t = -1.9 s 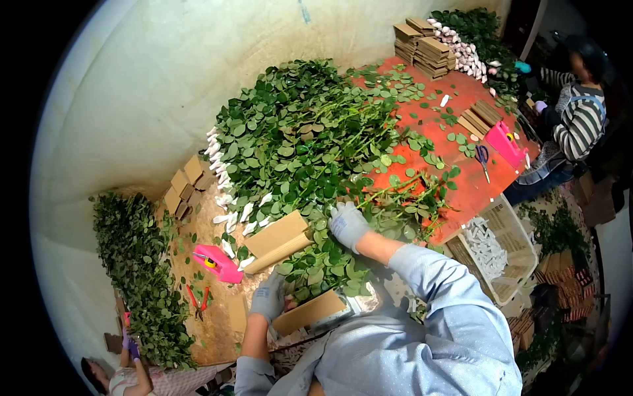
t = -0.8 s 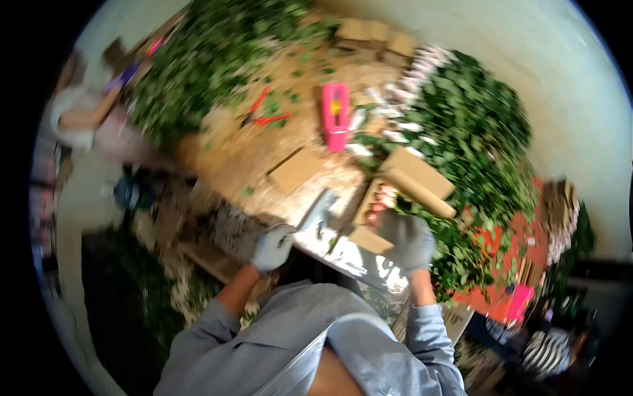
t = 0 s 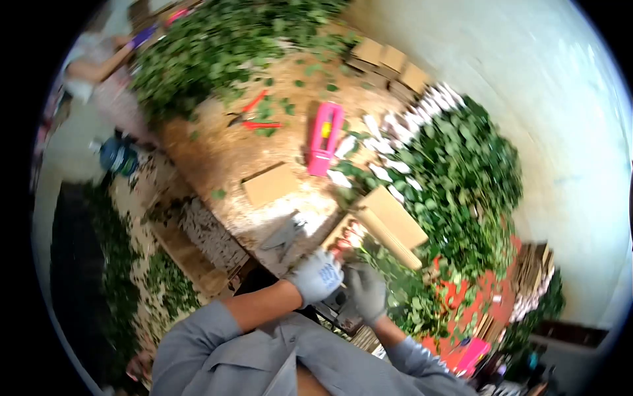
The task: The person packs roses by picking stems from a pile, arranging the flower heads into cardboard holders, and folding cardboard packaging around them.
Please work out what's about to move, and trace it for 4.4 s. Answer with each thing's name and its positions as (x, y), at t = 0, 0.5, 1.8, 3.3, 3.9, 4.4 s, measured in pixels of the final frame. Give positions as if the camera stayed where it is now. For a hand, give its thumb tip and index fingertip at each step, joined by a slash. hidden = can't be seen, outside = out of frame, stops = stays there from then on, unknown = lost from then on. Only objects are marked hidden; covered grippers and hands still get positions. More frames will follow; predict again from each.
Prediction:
corrugated cardboard wrap with curled ends: (371, 249) (378, 250) (374, 261) (356, 275) (358, 272) (354, 270)
flat cardboard liner sheet: (395, 216) (395, 216) (402, 215) (366, 254) stops
small cardboard rectangle: (271, 184) (271, 184) (271, 184) (271, 184) (279, 180) (325, 209)
left hand: (331, 278)/(328, 275) (334, 280)/(332, 277) (340, 283)/(343, 276) (304, 224)/(311, 218) (278, 201)/(272, 164) (334, 219)/(329, 207)
right hand: (351, 271)/(350, 269) (357, 274)/(356, 268) (427, 229)/(430, 228) (340, 259)/(351, 249) stops

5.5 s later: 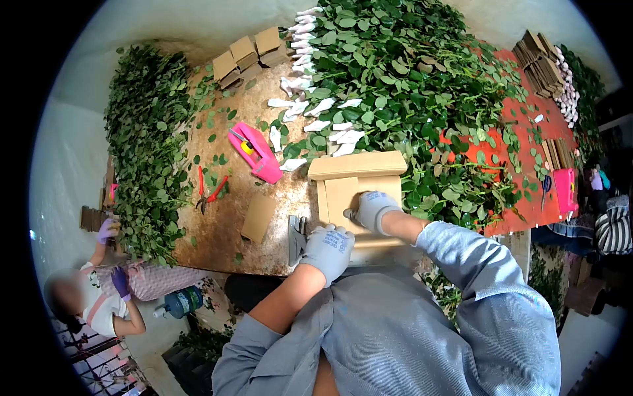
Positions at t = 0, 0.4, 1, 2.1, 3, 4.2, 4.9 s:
leafy rose stem: hidden hidden hidden (440, 43) (397, 144) hidden hidden
leafy rose stem: hidden hidden hidden hidden hidden (438, 67) (446, 91)
white mesh bud sleeve: hidden hidden hidden hidden hidden (362, 61) (366, 112)
right hand: (345, 213)/(358, 215) (346, 211)/(335, 193) (345, 211)/(333, 190) (444, 57)/(442, 49) (388, 151)/(384, 149) (451, 69)/(439, 59) (447, 89)/(445, 81)

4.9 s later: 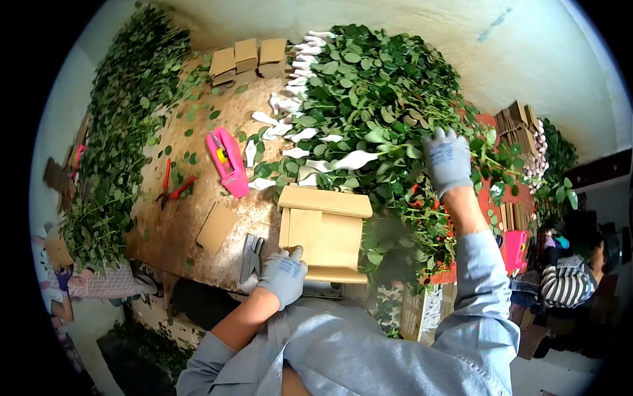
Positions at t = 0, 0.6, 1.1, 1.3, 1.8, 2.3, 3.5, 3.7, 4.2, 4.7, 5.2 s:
leafy rose stem: (427, 153) (351, 238) (347, 245) (349, 253) (354, 263) (355, 262) (362, 265) (353, 262) stops
leafy rose stem: hidden hidden hidden hidden hidden hidden hidden hidden hidden (353, 157) (439, 84)
white mesh bud sleeve: (354, 160) (286, 220) (287, 231) (291, 244) (297, 269) (295, 269) (214, 270) stops
white mesh bud sleeve: hidden hidden hidden hidden hidden hidden hidden hidden hidden (296, 154) (378, 35)
left hand: (295, 278)/(295, 270) (295, 280)/(296, 269) (297, 282)/(296, 271) (302, 288)/(299, 266) (285, 262)/(282, 258) (278, 260)/(274, 260) (297, 277)/(306, 265) stops
right hand: (429, 152)/(429, 144) (362, 245)/(357, 238) (310, 240)/(308, 229) (314, 245)/(307, 234) (317, 259)/(302, 248) (315, 256)/(301, 246) (316, 259)/(310, 251) (331, 178)/(326, 169) (361, 189)/(361, 187) (346, 163)/(346, 158) (438, 104)/(435, 91)

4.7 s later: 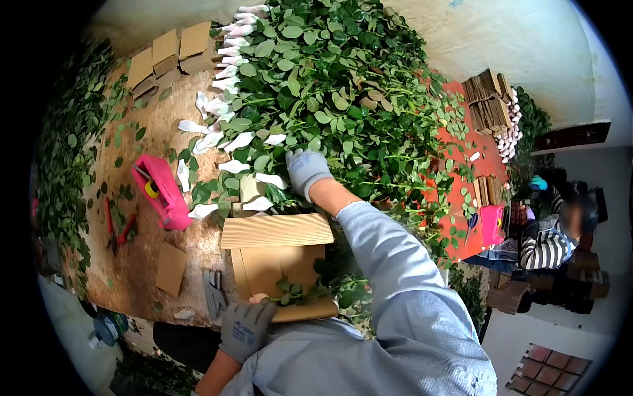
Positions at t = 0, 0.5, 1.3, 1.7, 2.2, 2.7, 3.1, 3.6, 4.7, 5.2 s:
leafy rose stem: (302, 158) (417, 68) (316, 268) (313, 276) (319, 275) (318, 275) (316, 275) (316, 282) (312, 281) (318, 281)
leafy rose stem: hidden hidden hidden hidden hidden hidden hidden hidden (295, 135) (305, 143)
white mesh bud sleeve: (234, 166) outside (252, 262) (246, 267) (258, 288) (260, 288) (251, 287) (203, 246) stops
left hand: (267, 321)/(272, 308) (266, 321)/(272, 310) (262, 323)/(271, 311) (263, 321)/(270, 305) (259, 315)/(257, 297) (244, 295)/(242, 291) (230, 298)/(228, 291) (268, 335)/(271, 312) (261, 317)/(269, 304) (262, 320)/(271, 306)
right hand: (294, 168)/(294, 160) (414, 96)/(411, 79) (327, 273)/(322, 262) (265, 281)/(259, 269) (275, 288)/(270, 279) (273, 286)/(271, 276) (268, 287)/(268, 275) (264, 291)/(267, 281) (279, 154)/(277, 137) (293, 158)/(293, 157)

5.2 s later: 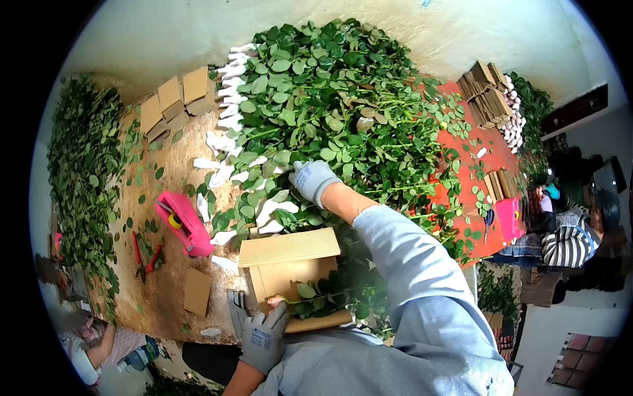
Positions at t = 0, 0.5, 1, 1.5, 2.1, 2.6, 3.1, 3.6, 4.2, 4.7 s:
leafy rose stem: (307, 166) (527, 60) (383, 208) (387, 141) outside (292, 112) (289, 139) (289, 139) (289, 139) hidden
leafy rose stem: hidden hidden hidden hidden hidden hidden (340, 217) (340, 217) (333, 205) (397, 104)
leafy rose stem: hidden hidden hidden hidden hidden hidden hidden hidden (330, 211) (397, 110)
white mesh bud sleeve: hidden hidden hidden hidden hidden hidden hidden hidden (276, 206) (315, 48)
right hand: (298, 181)/(299, 181) (527, 73)/(528, 59) (324, 288)/(322, 282) (382, 149)/(379, 141) (500, 43)/(520, 14) (291, 124)/(287, 114) (315, 176)/(316, 175) (335, 211)/(330, 201) (325, 205)/(326, 202) (389, 113)/(383, 84)

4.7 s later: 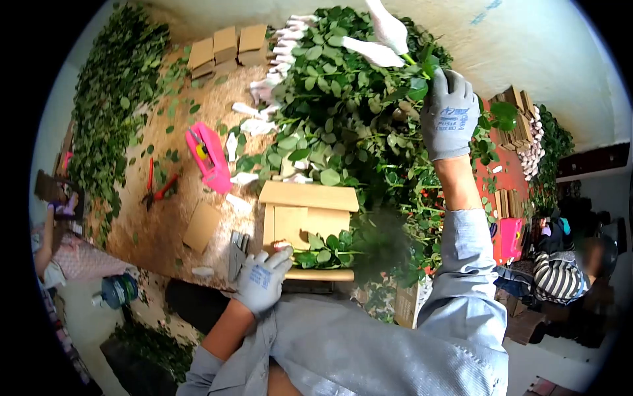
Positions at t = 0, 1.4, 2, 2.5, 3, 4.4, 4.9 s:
leafy rose stem: (443, 81) (403, 93) (348, 227) (334, 230) (337, 237) (336, 236) (334, 231)
leafy rose stem: (440, 89) (337, 162) stops
white mesh bud sleeve: (388, 27) (299, 91) (279, 221) (271, 225) (276, 233) (251, 238) (253, 238)
left hand: (279, 277)/(289, 264) (277, 275)/(287, 263) (276, 277)/(287, 262) (276, 276)/(286, 262) (277, 264)/(278, 242) (278, 269)/(288, 251) (275, 271)/(289, 248)
right hand: (433, 92)/(433, 67) (432, 107)/(428, 97) (387, 239)/(385, 233) (295, 232)/(292, 221) (300, 240)/(293, 226) (299, 241)/(288, 225) (316, 150)/(317, 142)

